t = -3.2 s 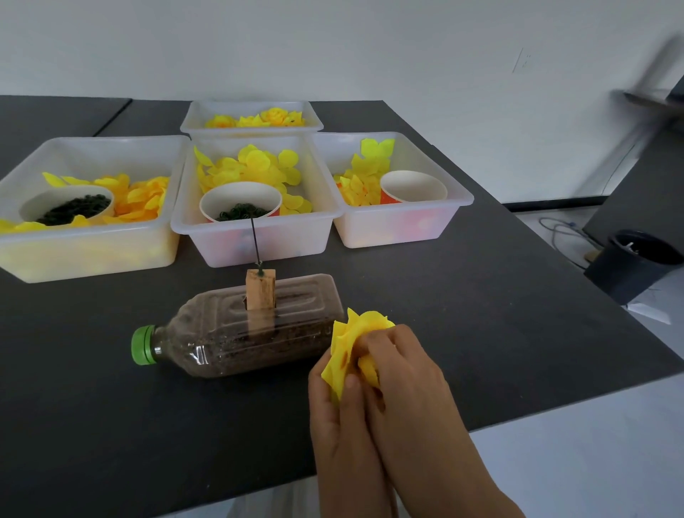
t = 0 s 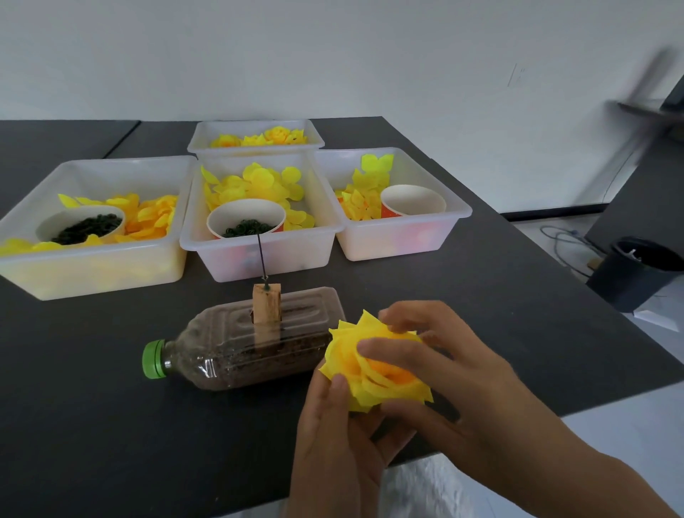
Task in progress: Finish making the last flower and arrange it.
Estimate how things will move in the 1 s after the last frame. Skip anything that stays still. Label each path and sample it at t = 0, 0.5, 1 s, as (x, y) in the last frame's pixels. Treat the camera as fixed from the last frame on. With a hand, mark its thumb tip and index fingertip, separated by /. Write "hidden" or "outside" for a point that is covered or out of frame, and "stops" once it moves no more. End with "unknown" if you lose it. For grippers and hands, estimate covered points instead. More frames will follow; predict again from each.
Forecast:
yellow artificial flower: (374, 363) (390, 375) (366, 189)
right hand: (380, 402)/(356, 350) (398, 430)/(389, 347) (370, 157)/(349, 168)

